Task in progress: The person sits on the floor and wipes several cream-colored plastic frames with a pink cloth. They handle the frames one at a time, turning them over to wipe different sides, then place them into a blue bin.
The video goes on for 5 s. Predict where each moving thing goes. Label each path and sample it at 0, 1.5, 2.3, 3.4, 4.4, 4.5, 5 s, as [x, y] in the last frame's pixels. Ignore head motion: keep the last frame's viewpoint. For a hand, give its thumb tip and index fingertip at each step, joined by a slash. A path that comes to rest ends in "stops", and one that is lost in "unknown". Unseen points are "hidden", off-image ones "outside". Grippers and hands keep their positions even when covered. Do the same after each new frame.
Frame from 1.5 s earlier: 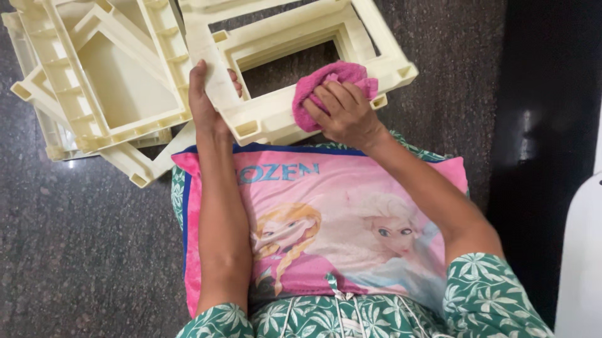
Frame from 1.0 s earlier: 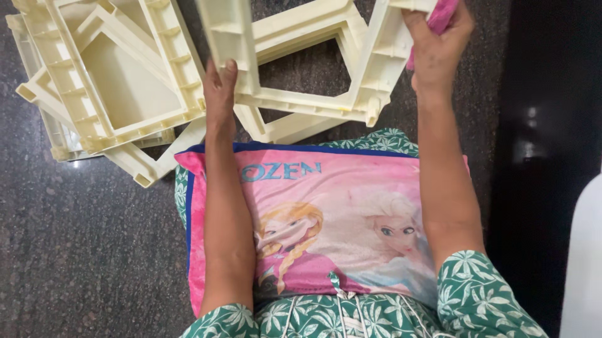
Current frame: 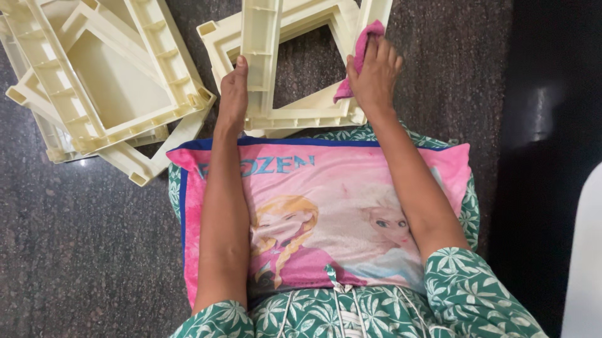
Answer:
pink cloth: [359, 56] [240, 94] [341, 64] hidden [338, 79] [338, 79] [351, 69]
cream plastic frame: [315, 52] [276, 44] [275, 45] [336, 39] [68, 66] [84, 72] [70, 81]
left hand: [239, 58]/[255, 83] [187, 53]/[214, 49] [190, 54]/[199, 63] [237, 55]/[255, 77] [149, 78]/[105, 82] [155, 88]/[118, 90] [252, 86]/[212, 63]
right hand: [348, 58]/[370, 38] [245, 108]/[235, 90] [335, 50]/[349, 29] unknown

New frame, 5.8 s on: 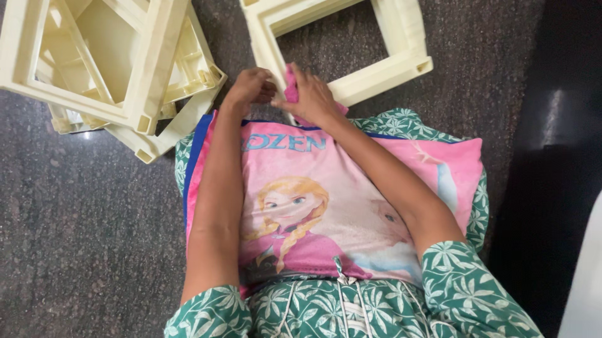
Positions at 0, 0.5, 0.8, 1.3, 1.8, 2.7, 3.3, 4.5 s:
pink cloth: [293, 89] [302, 95] [304, 95] [308, 93] [303, 87] [336, 56] [389, 85] [372, 77]
cream plastic frame: [336, 42] [343, 46] [344, 46] [346, 46] [350, 36] [346, 55] [319, 45] [310, 32]
stack of cream plastic frames: [334, 47] [341, 51] [342, 51] [344, 51] [347, 41] [344, 60] [317, 50] [308, 38]
left hand: [273, 68]/[274, 74] [285, 90]/[272, 81] [284, 90]/[277, 85] [285, 87]/[274, 79] [289, 90]/[274, 74] [279, 71]/[262, 48] [334, 98]/[325, 57] [341, 110]/[332, 63]
right hand: [277, 110]/[293, 64] [291, 107]/[303, 86] [292, 108]/[304, 88] [294, 104]/[305, 84] [299, 119]/[301, 55] [335, 63]/[345, 35] [379, 68]/[382, 65] [369, 60]/[375, 57]

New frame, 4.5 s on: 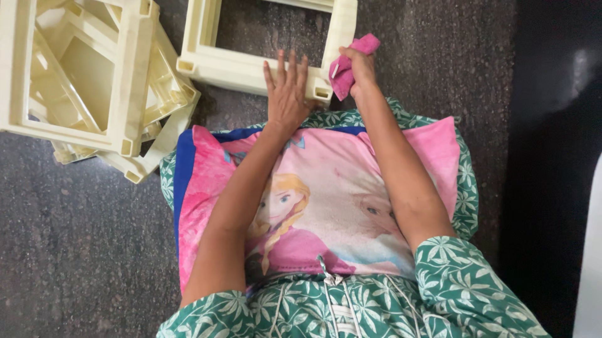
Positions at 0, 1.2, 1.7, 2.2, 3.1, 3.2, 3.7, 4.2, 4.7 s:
pink cloth: [348, 66] [309, 56] [292, 78] [304, 82] [364, 43] [361, 44] [355, 40] [300, 61] [288, 94]
cream plastic frame: [271, 30] [276, 38] [280, 42] [294, 46] [339, 45] [337, 44] [331, 40] [336, 13] [292, 29]
stack of cream plastic frames: [271, 36] [242, 42] [245, 39] [254, 41] [294, 37] [292, 36] [266, 26] [292, 2] [244, 28]
left hand: [318, 105]/[301, 57] [261, 53]/[217, 17] [269, 33]/outside [273, 40]/[240, 5] [311, 70]/[238, 16] [314, 64]/[240, 8] [292, 60]/[212, 22] [190, 26]/[166, 8] outside
right hand: [342, 48]/[349, 44] [304, 51]/[299, 43] [270, 63]/[265, 59] [288, 61]/[283, 59] [321, 54]/[328, 25] [319, 55]/[327, 26] [307, 60]/[323, 16] [279, 93]/[293, 39] [283, 111]/[289, 96]

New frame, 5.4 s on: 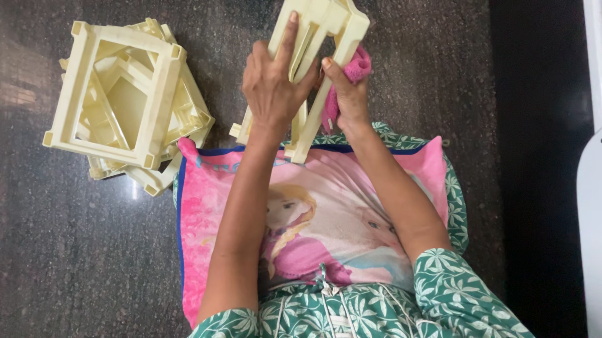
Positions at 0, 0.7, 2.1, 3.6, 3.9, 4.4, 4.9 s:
pink cloth: [351, 75] [368, 70] [415, 72] [272, 104] [286, 104] [280, 111] [294, 91]
cream plastic frame: [331, 80] [350, 77] [347, 76] [302, 52] [303, 58] [307, 63] [298, 68]
stack of cream plastic frames: [287, 70] [274, 67] [299, 73] stops
left hand: [318, 63]/[294, 15] [266, 66]/[223, 39] [248, 78]/[261, 84] [228, 80]/[260, 82] [229, 80]/[262, 82] [229, 79]/[262, 83] [210, 77]/[247, 78]
right hand: [327, 66]/[335, 47] [343, 61]/[355, 48] [470, 37]/[440, 41] [291, 129]/[276, 113] [298, 122]/[284, 112] [288, 129]/[276, 114] [297, 117]/[290, 96]

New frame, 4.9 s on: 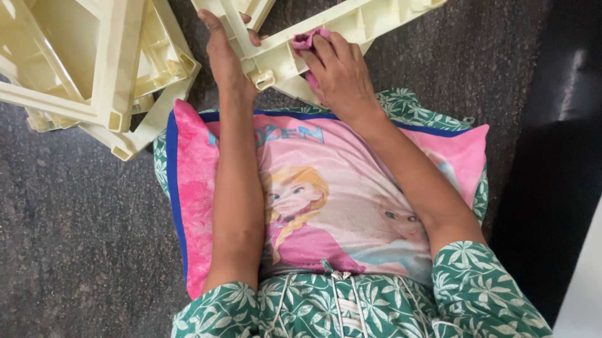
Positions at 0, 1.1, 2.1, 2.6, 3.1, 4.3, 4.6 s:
pink cloth: [310, 45] [321, 70] [337, 50] [283, 54] [237, 48] outside [344, 6]
cream plastic frame: [315, 14] outside outside outside outside outside outside
left hand: [200, 14]/[247, 20] [190, 31]/[230, 38] [188, 28]/[225, 38] [218, 32]/[245, 30] [233, 39]/[233, 22] [190, 33]/[213, 40] [185, 34]/[203, 38]
right hand: [310, 79]/[305, 51] [318, 76]/[314, 57] [336, 69]/[341, 42] [293, 69]/[290, 36] [250, 73]/[242, 39] [362, 12]/[372, 11] [344, 36]/outside

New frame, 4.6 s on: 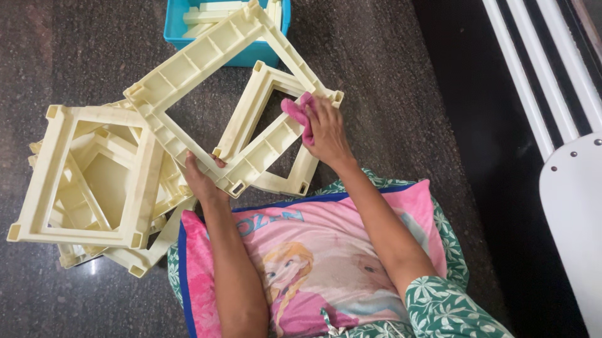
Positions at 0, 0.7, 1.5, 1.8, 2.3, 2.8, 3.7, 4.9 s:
pink cloth: [300, 115] [290, 132] [277, 142] [239, 173] [242, 178] [254, 169] [271, 158] [309, 147]
cream plastic frame: [230, 99] [225, 90] [228, 99] [200, 98] [212, 91] [222, 87] [206, 100] [215, 114]
left hand: [188, 155]/[201, 155] [244, 143]/[247, 131] [221, 146]/[233, 141] [192, 154]/[218, 145] [201, 152]/[228, 147] [208, 153]/[226, 144] [181, 146]/[214, 137] [220, 158]/[231, 150]
right hand: [306, 132]/[309, 104] [286, 149]/[294, 126] [279, 146]/[279, 149] [249, 191]/[251, 167] [254, 198]/[243, 173] [258, 191]/[255, 172] [281, 174]/[274, 153] [301, 140]/[307, 129]

